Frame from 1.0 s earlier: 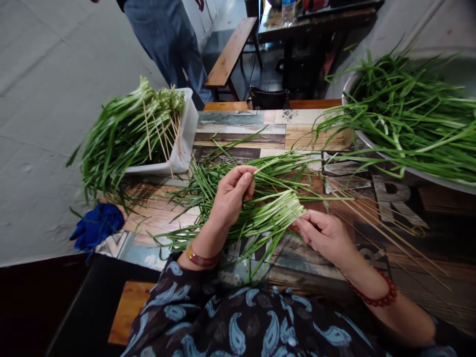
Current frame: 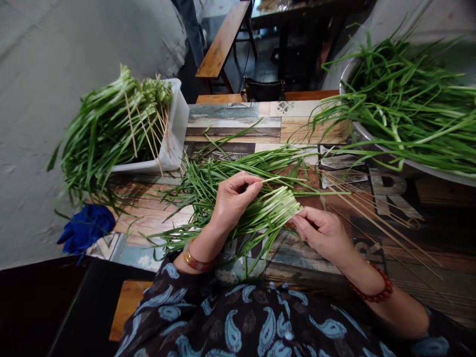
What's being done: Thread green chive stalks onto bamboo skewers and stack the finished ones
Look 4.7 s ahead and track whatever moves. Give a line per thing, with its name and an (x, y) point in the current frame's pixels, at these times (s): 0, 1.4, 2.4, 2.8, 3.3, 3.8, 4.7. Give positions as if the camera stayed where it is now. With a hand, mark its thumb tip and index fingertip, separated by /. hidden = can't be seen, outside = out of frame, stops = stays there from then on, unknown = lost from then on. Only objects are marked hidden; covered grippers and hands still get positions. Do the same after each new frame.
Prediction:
bamboo skewer threaded with chives: (269, 214) (269, 214) (270, 214) (269, 212) (265, 216) (249, 312) (245, 333)
single green chive stalk: (260, 182) (260, 182) (262, 183) (270, 189) hidden hidden hidden
left hand: (263, 184)/(264, 185) (262, 183)/(264, 186) (262, 184)/(264, 188) (270, 190)/(270, 194) (271, 201)/(277, 198) unknown
right hand: (293, 217)/(294, 230) (293, 218)/(295, 231) (293, 218)/(293, 230) (292, 216)/(292, 230) (297, 214)/(299, 230) (343, 272)/(323, 258) unknown

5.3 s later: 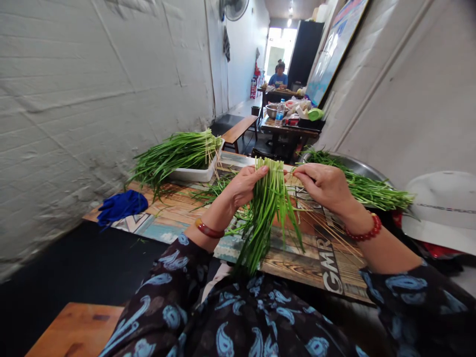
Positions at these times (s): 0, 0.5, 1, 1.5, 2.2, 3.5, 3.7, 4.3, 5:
bamboo skewer threaded with chives: (268, 199) (266, 200) (269, 203) (274, 205) (274, 206) (273, 206) (276, 208) (270, 203) (275, 195)
left hand: (274, 169)/(282, 176) (274, 171)/(284, 175) (277, 183)/(280, 185) (281, 187)/(284, 185) (281, 189)/(283, 189) (280, 185)/(282, 189) (283, 190)/(284, 196) (271, 179)/(273, 182) (267, 212)/(269, 213)
right hand: (297, 174)/(293, 179) (296, 178)/(293, 184) (297, 176)/(292, 178) (284, 173)/(284, 175) (285, 173)/(284, 177) (280, 175)/(281, 179) (275, 177)/(274, 179) (290, 185)/(284, 186) (300, 183)/(296, 185)

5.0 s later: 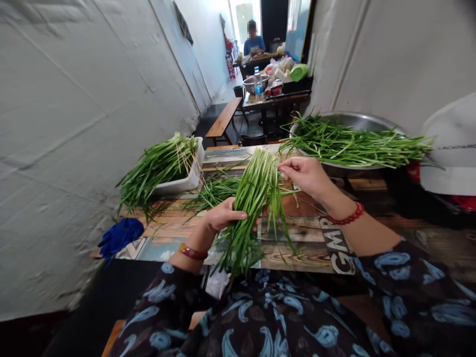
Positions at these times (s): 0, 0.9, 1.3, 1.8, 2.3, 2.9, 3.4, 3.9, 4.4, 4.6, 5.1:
bamboo skewer threaded with chives: (254, 192) (252, 189) (249, 197) (256, 208) (259, 207) (257, 206) (259, 207) (257, 207) (257, 203) (259, 204) (261, 205)
single green chive stalk: hidden hidden hidden hidden hidden hidden (273, 181) (251, 180) stops
left hand: (246, 216)/(254, 213) (249, 201)/(246, 178) (227, 214)/(236, 196) (265, 187)/(266, 192) (258, 180)/(259, 182) (274, 178)/(274, 181) (274, 183)/(274, 185) (257, 178)/(255, 184) (252, 180)/(255, 185) stops
right hand: (279, 170)/(276, 173) (275, 194)/(274, 194) (273, 202)/(275, 204) (276, 209)/(277, 210) (277, 211)/(284, 216) (279, 211)/(286, 216) (280, 211)/(285, 217) (279, 209)/(280, 214) (275, 204)/(274, 207) (276, 206)/(275, 208) (278, 208)/(276, 210)

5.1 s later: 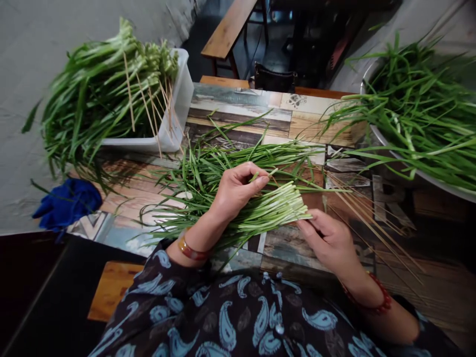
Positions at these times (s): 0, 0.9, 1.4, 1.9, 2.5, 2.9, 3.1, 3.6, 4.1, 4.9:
single green chive stalk: hidden hidden hidden hidden (268, 172) (269, 176) (271, 177) (269, 193) hidden hidden
left hand: (271, 179)/(268, 182) (267, 179)/(272, 183) (272, 185)/(276, 188) (268, 190)/(260, 180) (273, 176)/(272, 168) (272, 170)/(270, 181) (275, 170)/(273, 179) (266, 200)/(271, 193) (267, 177)/(264, 180) (273, 176)/(268, 181)

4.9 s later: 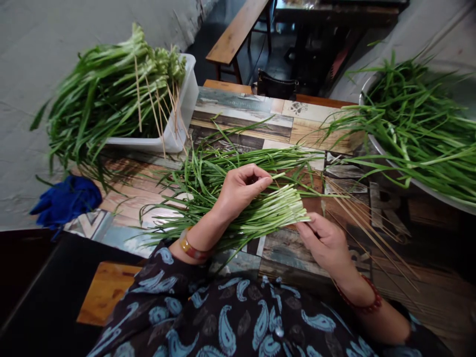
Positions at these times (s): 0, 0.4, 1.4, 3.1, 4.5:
left hand: (275, 180)/(270, 184) (273, 179)/(270, 185) (280, 188)/(278, 188) unknown

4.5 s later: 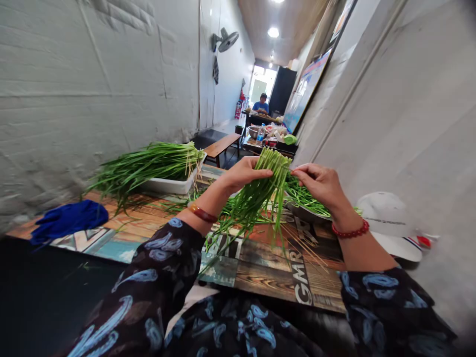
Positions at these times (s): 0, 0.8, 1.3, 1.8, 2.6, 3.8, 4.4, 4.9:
bamboo skewer threaded with chives: (262, 186) (262, 202) (194, 189) (197, 221) (220, 216) stops
bamboo skewer threaded with chives: hidden hidden hidden (163, 156) (164, 148) (249, 207) (253, 244) (263, 246)
left hand: (274, 176)/(277, 168) (255, 214)/(253, 212) (179, 205)/(178, 203) (195, 220)/(198, 214) (206, 171)/(202, 174) (258, 206)/(246, 202) (259, 231)/(253, 229) (272, 241)/(267, 247)
right hand: (294, 172)/(291, 177) (280, 186)/(282, 185) (232, 220)/(228, 227) (226, 251)/(228, 260) (236, 213)/(234, 217) (271, 213)/(263, 208) (270, 244)/(266, 240) (272, 242)/(274, 251)

